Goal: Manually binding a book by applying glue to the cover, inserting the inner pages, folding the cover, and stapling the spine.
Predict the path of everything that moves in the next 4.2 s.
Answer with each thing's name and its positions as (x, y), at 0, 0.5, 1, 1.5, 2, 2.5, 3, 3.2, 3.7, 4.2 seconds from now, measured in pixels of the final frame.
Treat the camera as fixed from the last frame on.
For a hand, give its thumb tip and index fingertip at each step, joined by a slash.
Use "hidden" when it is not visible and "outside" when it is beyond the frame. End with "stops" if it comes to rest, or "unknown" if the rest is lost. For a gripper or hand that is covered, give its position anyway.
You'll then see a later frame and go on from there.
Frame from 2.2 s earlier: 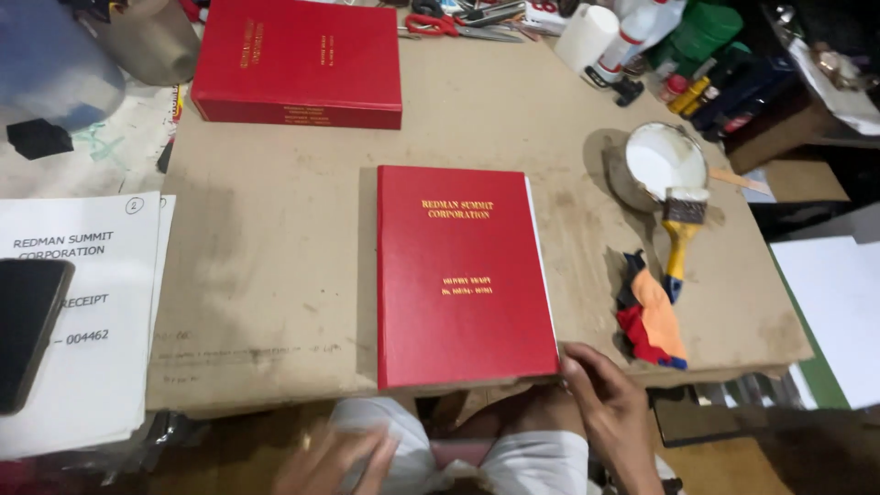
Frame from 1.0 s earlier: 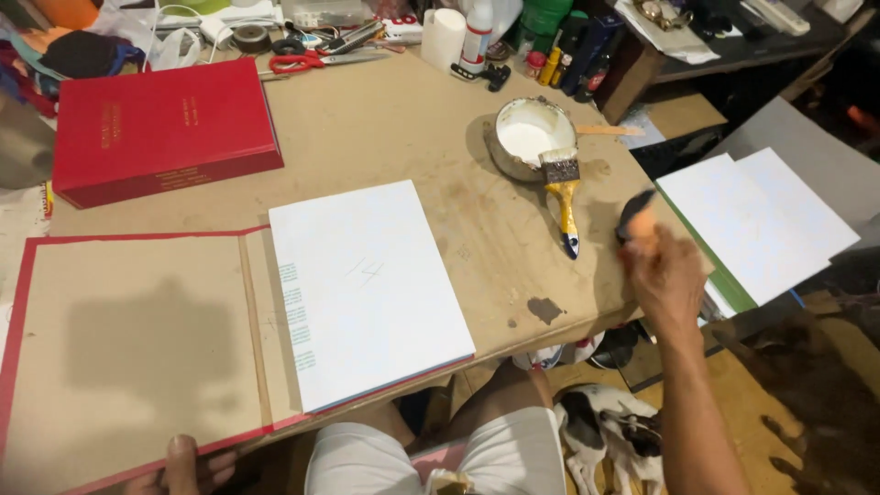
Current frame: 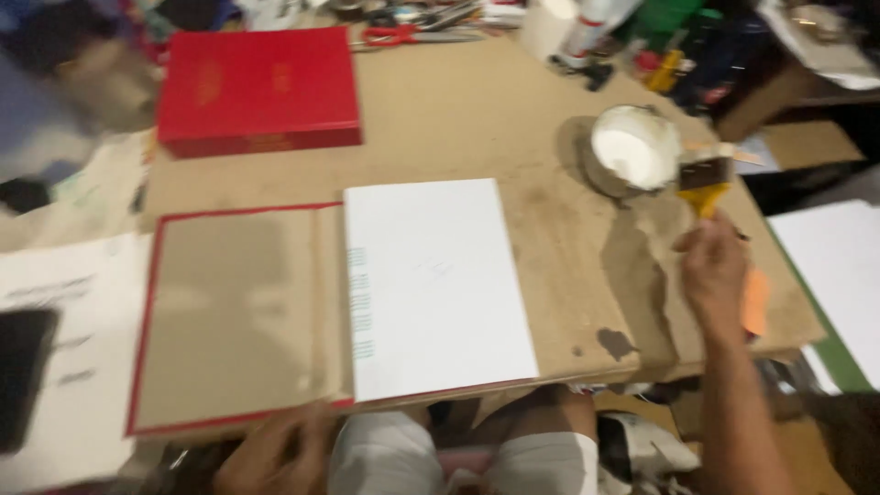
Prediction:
yellow-handled glue brush: (705, 197) (744, 173) (678, 123) (716, 121) (681, 125) (721, 130) (701, 136) (706, 142) (549, 218) (420, 243)
left hand: (314, 405)/(336, 424) (453, 407)/(449, 378) (451, 411)/(448, 379) (449, 418)/(448, 389) (449, 416)/(448, 391) (447, 414)/(447, 391) (446, 413)/(447, 393) (444, 415)/(447, 391) (441, 410)/(447, 395) (449, 397)/(451, 393)
right hand: (707, 224)/(688, 238) (726, 174)/(725, 165) (651, 123)/(663, 131) (693, 110)/(696, 115) (671, 123)/(671, 119) (726, 126)/(731, 123) (733, 133)/(719, 146) (725, 141)/(720, 152) (518, 247)/(516, 230) (417, 269)/(396, 266)

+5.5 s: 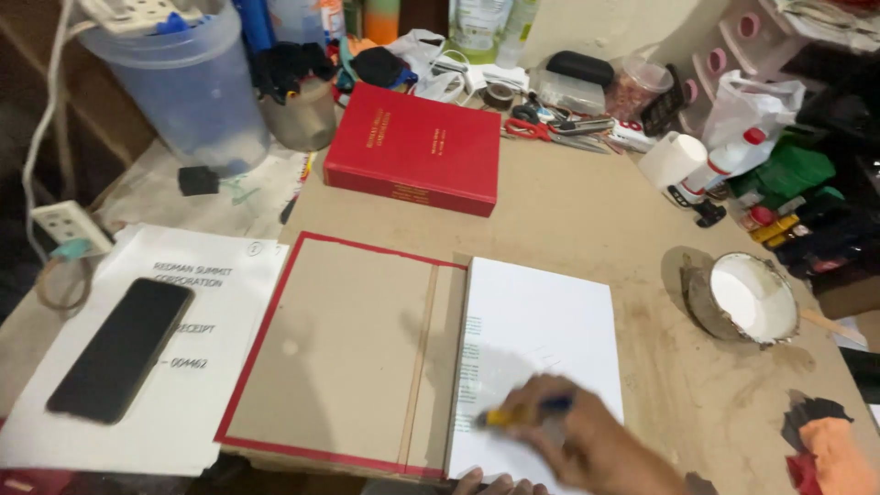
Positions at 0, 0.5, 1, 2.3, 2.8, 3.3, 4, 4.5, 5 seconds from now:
yellow-handled glue brush: (516, 412) (524, 415) (532, 398) (538, 361) (516, 362) (503, 391) (579, 436) (588, 326) (647, 369)
right hand: (520, 406)/(505, 391) (539, 406)/(520, 393) (554, 382)/(558, 400) (520, 389)/(508, 369) (509, 387)/(504, 371) (504, 398)/(495, 386) (557, 440)/(542, 433) (563, 344)/(556, 342) (621, 370)/(603, 367)

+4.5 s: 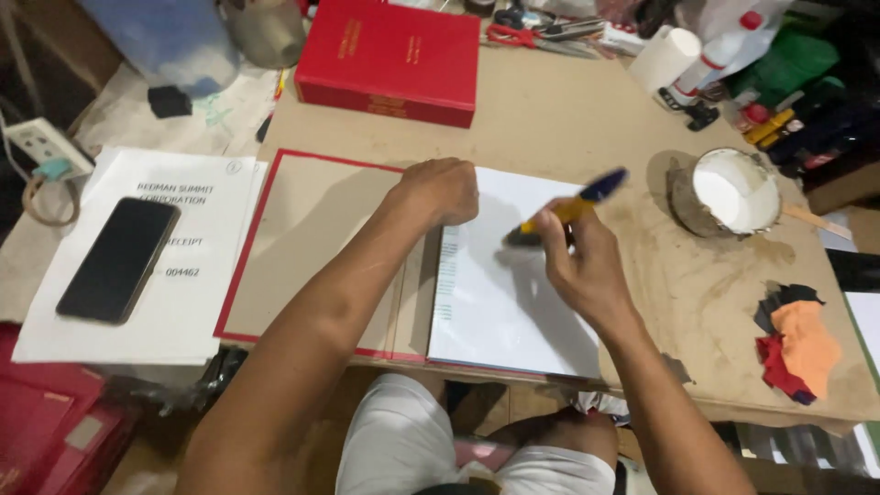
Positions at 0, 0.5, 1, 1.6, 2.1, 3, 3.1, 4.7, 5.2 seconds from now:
yellow-handled glue brush: (557, 214) (611, 249) (637, 340) (654, 363) (606, 341) (677, 359) (760, 341) (556, 215) (521, 141)
left hand: (458, 196)/(457, 205) (461, 198)/(455, 211) (448, 205)/(456, 211) (461, 199)/(459, 216) (463, 198)/(464, 205) (505, 391)/(479, 348) (508, 398)/(483, 350) unknown
right hand: (531, 233)/(527, 234) (586, 251)/(571, 253) (610, 336)/(592, 342) (619, 356)/(604, 359) (590, 341)/(582, 350) (666, 353)/(653, 364) (720, 343)/(696, 348) (548, 220)/(578, 240) (507, 157)/(510, 143)

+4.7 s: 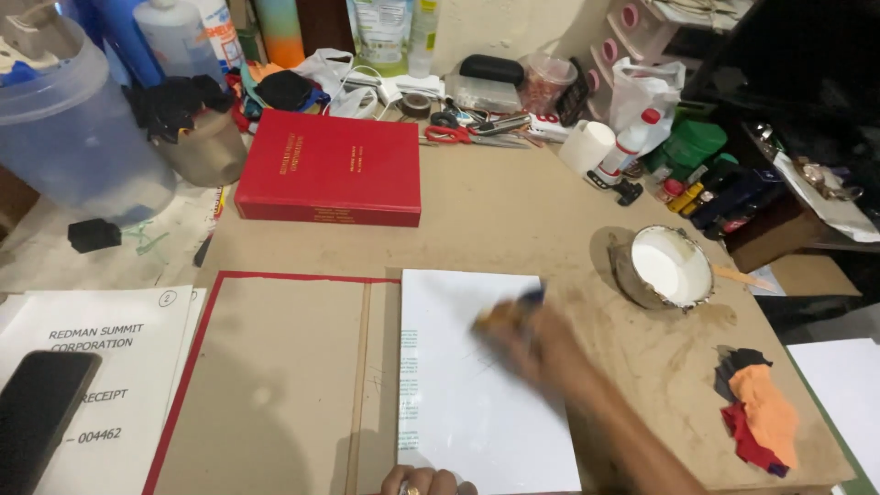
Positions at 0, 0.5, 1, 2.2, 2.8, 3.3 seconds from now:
yellow-handled glue brush: (503, 315) (463, 242) (443, 215) outside (651, 443) (589, 262)
right hand: (496, 320)/(528, 340) (449, 259)/(451, 244) (427, 231)/(428, 218) outside (637, 478)/(617, 466) (572, 272)/(575, 274)

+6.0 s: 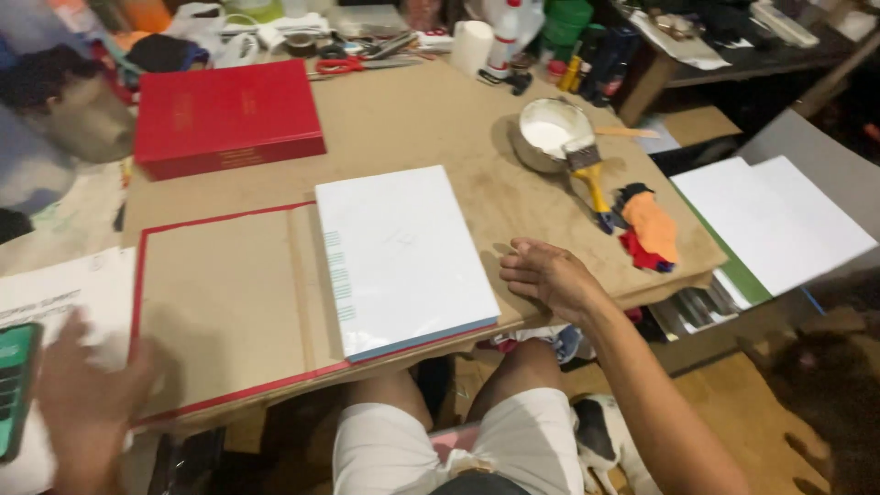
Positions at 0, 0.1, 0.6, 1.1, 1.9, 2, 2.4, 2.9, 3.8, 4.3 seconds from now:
left hand: (149, 341)/(76, 320) (176, 334)/(114, 314) (166, 324)/(104, 313) (301, 292)/(303, 275) (325, 290)/(334, 288) (327, 290)/(335, 289) (326, 289)/(329, 284) (128, 308)/(82, 306) (132, 269)/(159, 264) (168, 266)/(186, 260)
right hand: (515, 246)/(510, 243) (498, 245)/(489, 242) (475, 230)/(475, 253) (498, 218)/(489, 248) (473, 211)/(477, 242) (470, 212)/(476, 243) (456, 202)/(450, 242) (479, 218)/(462, 241) (476, 249)/(458, 255) (471, 253)/(451, 260)

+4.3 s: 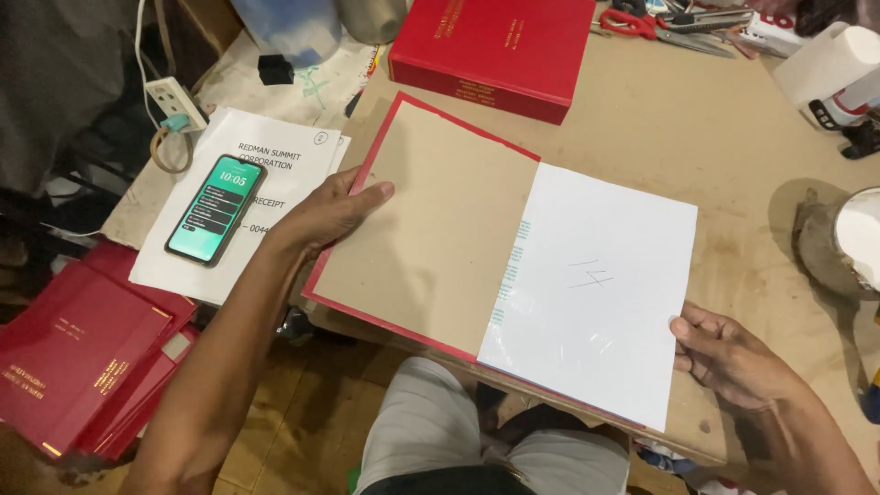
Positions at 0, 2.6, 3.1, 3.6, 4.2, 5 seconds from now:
red hardcover book with blue page edges: (506, 264) (513, 210) (503, 211) (520, 248) (505, 235) (498, 228)
left hand: (390, 184)/(401, 178) (495, 317)/(463, 240) (466, 253)/(491, 243) (476, 300)/(474, 231) (488, 232)/(476, 121) (474, 228)/(471, 123)

